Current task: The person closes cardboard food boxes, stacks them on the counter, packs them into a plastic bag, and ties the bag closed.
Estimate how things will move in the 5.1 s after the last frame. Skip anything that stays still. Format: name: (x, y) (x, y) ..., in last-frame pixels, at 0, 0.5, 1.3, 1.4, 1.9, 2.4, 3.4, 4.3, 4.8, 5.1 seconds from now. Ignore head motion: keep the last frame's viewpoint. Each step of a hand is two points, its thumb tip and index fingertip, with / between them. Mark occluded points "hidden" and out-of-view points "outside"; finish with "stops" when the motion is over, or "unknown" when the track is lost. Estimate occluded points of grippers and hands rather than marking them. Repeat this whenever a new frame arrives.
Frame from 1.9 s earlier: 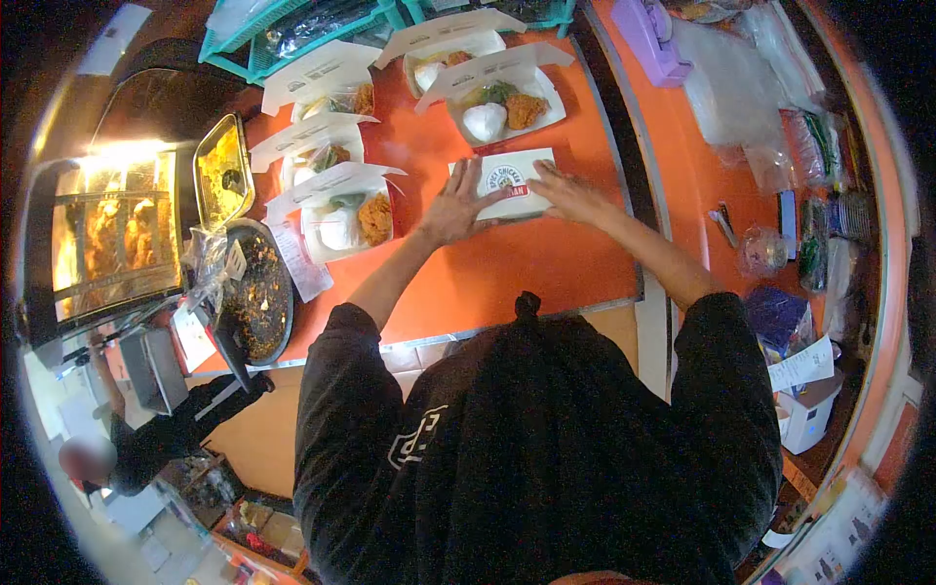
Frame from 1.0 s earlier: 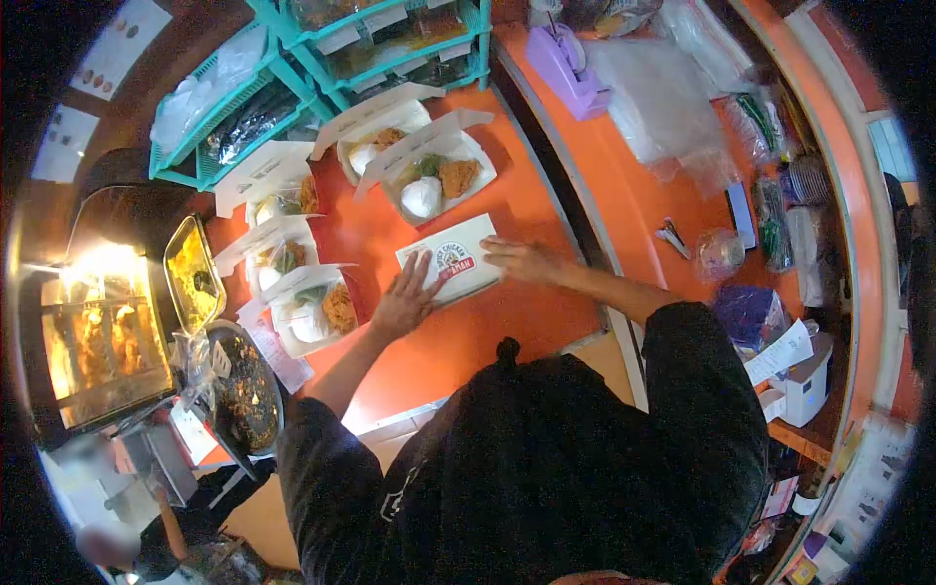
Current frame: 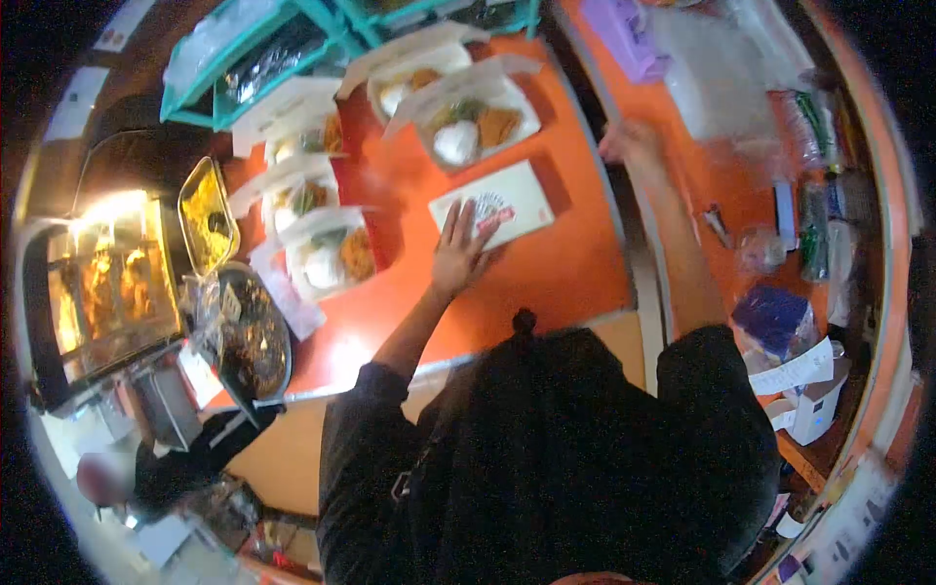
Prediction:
white and red cardboard food box: (491, 206) (493, 202) (501, 232) (501, 232) (501, 232) (501, 232) (501, 232) hidden hidden hidden
white and red cardboard food box: (477, 126) (477, 126) (475, 144) (484, 187) (490, 201) (491, 211) (489, 203) (508, 198) (499, 196) (497, 200)
left hand: (488, 249)/(496, 222) (494, 250)/(503, 228) (422, 178)/(415, 193) (434, 218)/(425, 231) (425, 239)/(412, 219) (431, 239)/(419, 211) (490, 257)/(491, 197) (508, 258)/(505, 209) (508, 245)/(519, 201) (505, 243)/(515, 203)
right hand: (608, 126)/(606, 139) (511, 235)/(511, 245) (542, 132)/(550, 141) (544, 173)/(552, 178) (543, 160)/(548, 154) (546, 181)/(532, 151) (495, 197)/(484, 175) (539, 244)/(529, 187) (644, 41)/(643, 50) (663, 64)/(664, 72)

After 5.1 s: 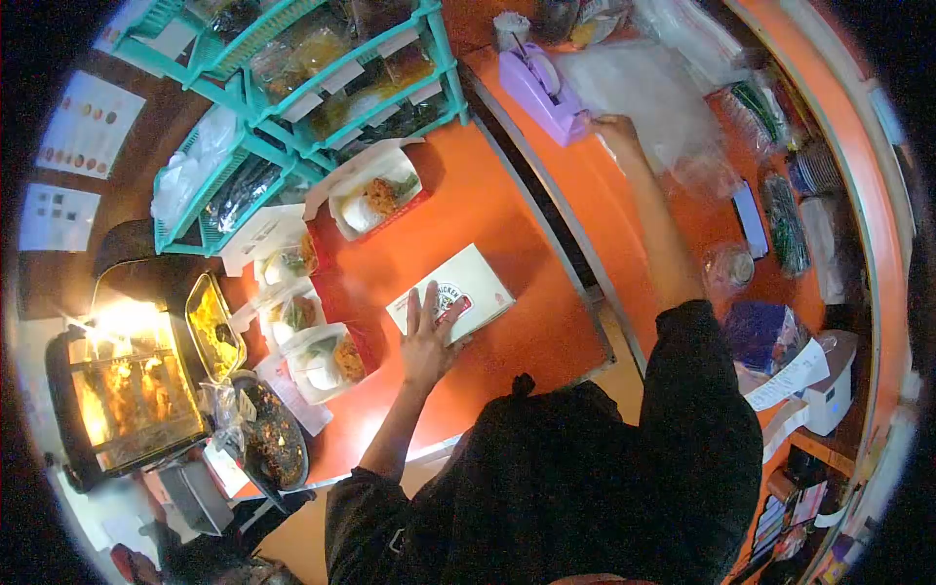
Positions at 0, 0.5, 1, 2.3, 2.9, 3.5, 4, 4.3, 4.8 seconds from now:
white and red cardboard food box: (376, 197) (376, 197) (376, 197) (447, 317) (445, 310) (443, 319) (446, 311) stops
left hand: (465, 337)/(464, 302) (452, 342)/(452, 304) (454, 341)/(462, 314) (391, 351)/(394, 350) (401, 354)/(385, 341) (445, 388)/(399, 349) (391, 320)/(387, 320) (387, 316)/(384, 306) (431, 367)/(420, 307)
right hand: (583, 118)/(588, 124) (480, 325)/(486, 335) (471, 329)/(480, 336) (493, 293)/(504, 288) (492, 276)/(494, 264) (500, 341)/(486, 278) (496, 358)/(483, 276) (497, 348)/(481, 280) (503, 332)/(445, 291)

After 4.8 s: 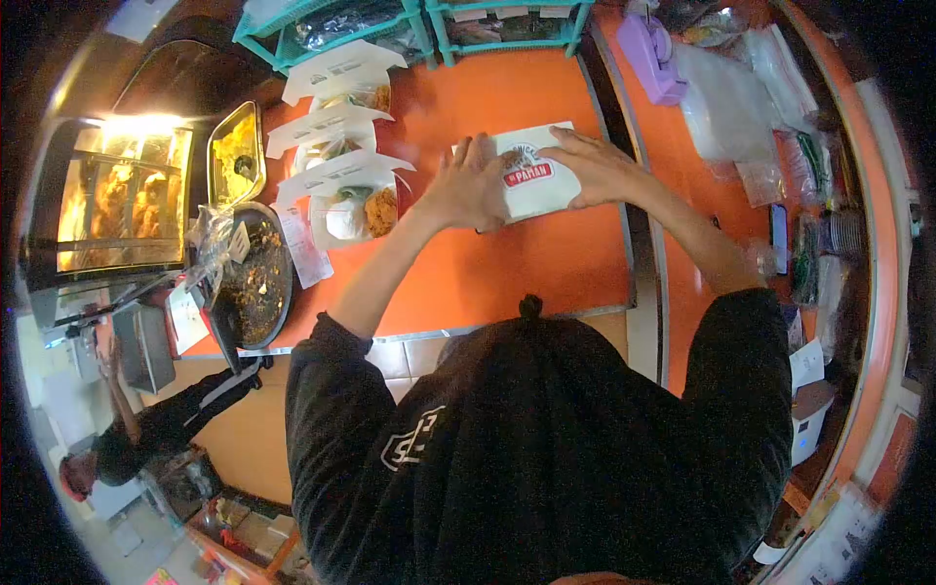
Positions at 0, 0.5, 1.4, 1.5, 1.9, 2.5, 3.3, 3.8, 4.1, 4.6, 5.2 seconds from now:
white and red cardboard food box: hidden (529, 217) hidden hidden hidden hidden hidden (537, 121) (523, 108) stops
white and red cardboard food box: hidden hidden hidden hidden hidden hidden hidden (539, 110) (524, 95) stops
white and red cardboard food box: (522, 173) (524, 166) (525, 174) (526, 169) (525, 171) (523, 172) (524, 176) (539, 74) (529, 54) stops
white and red cardboard food box: (354, 212) (354, 212) (354, 212) (354, 212) (354, 212) (354, 212) (354, 212) (354, 212) (354, 212) (392, 208) (464, 197)
left hand: (494, 220)/(510, 155) (496, 210)/(518, 161) (517, 221)/(542, 177) (523, 213)/(543, 171) (522, 211)/(538, 173) (522, 212)/(537, 174) (444, 193)/(455, 182) (473, 81)/(497, 82) (406, 178)/(401, 169) (351, 238)/(351, 230) (396, 188)/(368, 166)
right hand: (578, 210)/(541, 150) (579, 196)/(540, 142) (666, 67)/(676, 59) (675, 64)/(683, 67) (681, 77)/(685, 85) (547, 202)/(542, 217) (602, 168)/(588, 174) (606, 95)/(595, 95) (558, 130)/(552, 138) (432, 174)/(436, 180) (538, 165)/(551, 160)

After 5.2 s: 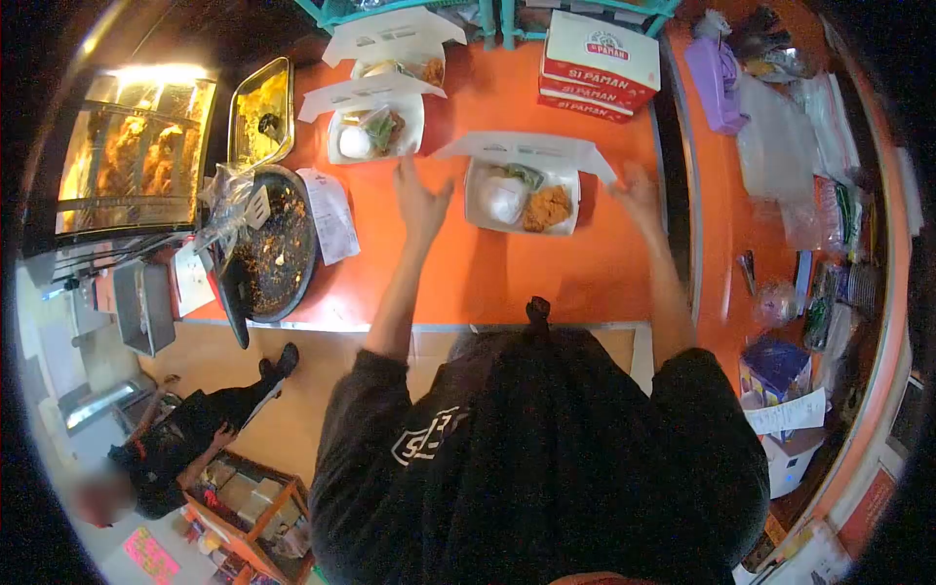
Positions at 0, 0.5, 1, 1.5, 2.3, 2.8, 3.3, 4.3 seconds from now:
white and red cardboard food box: (522, 197) (526, 199) (525, 203) (532, 201) (532, 207) (533, 207) (561, 195) (564, 194)
left hand: (449, 175)/(422, 147) (480, 194)/(472, 183) (498, 236)/(479, 181) (481, 174)/(478, 184) (506, 242)/(522, 183) (512, 248)/(536, 212) (561, 235)/(572, 207) (564, 229)/(566, 193)
right hand: (598, 174)/(610, 170) (572, 200)/(580, 192) (558, 223)/(578, 181) (558, 186)/(575, 171) (569, 247)/(549, 187) (568, 243)/(554, 202) (749, 110)/(763, 113) (585, 223)/(581, 231)

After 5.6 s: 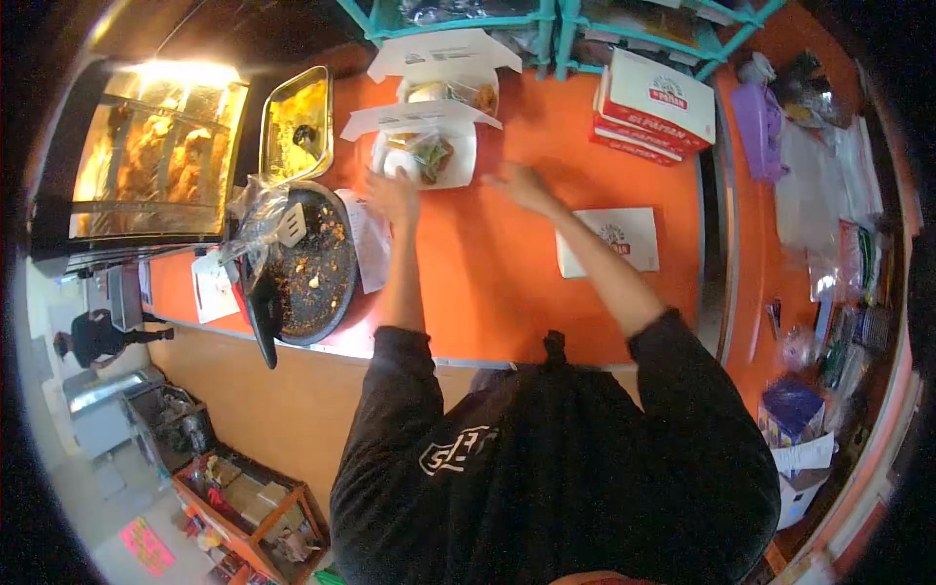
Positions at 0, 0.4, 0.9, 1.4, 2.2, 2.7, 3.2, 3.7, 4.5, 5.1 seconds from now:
white and red cardboard food box: (424, 155) (520, 191) (609, 246) (633, 255) (614, 243) (616, 247) (618, 245) (616, 239) stops
left hand: (402, 172)/(375, 173) (459, 218)/(452, 223) (558, 250)/(547, 251) (542, 206)/(515, 180) (569, 259)/(567, 218) (586, 283)/(565, 212) (591, 290)/(614, 224) (598, 282)/(622, 245) (621, 279)/(643, 260) (621, 275)/(643, 259)
right hand: (491, 176)/(508, 177) (590, 205)/(589, 199) (644, 240)/(652, 233) (718, 209)/(727, 191) (654, 261)/(668, 226) (669, 280)/(677, 225) (658, 293)/(654, 223) (656, 286)/(649, 229) (788, 142)/(798, 148) (771, 173)/(771, 185)

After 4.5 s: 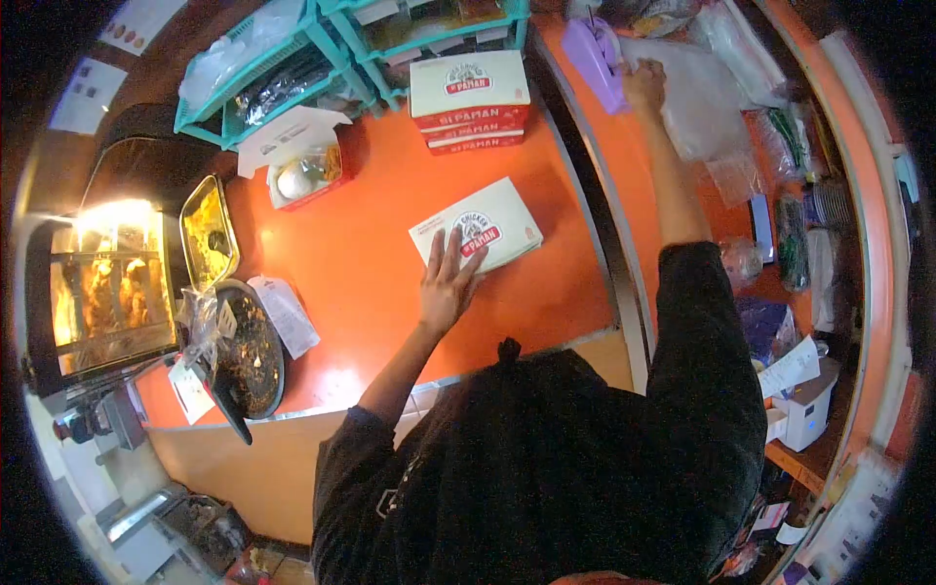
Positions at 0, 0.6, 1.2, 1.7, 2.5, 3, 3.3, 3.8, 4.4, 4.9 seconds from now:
white and red cardboard food box: (477, 231) (477, 232) (477, 229) (486, 230) (496, 251) (496, 251) (496, 251) (496, 251) (496, 251) hidden
white and red cardboard food box: (307, 173) (307, 173) (307, 173) (307, 173) (324, 216) (464, 228) (470, 222) (471, 239) stops
left hand: (478, 275)/(485, 249) (476, 271)/(487, 249) (472, 273)/(473, 253) (451, 278)/(444, 245) (306, 267)/(310, 265) (409, 276)/(387, 261) (374, 228)/(357, 214) (405, 251)/(391, 234) (422, 250)/(409, 229) (451, 287)/(424, 245)
right hand: (624, 58)/(642, 59) (630, 99)/(637, 111) (490, 259)/(495, 270) (534, 256)/(547, 262) (376, 189)/(391, 194) (555, 202)/(558, 208) (527, 139)/(529, 121) (525, 188)/(520, 157) (531, 208)/(519, 183) (531, 267)/(527, 196)

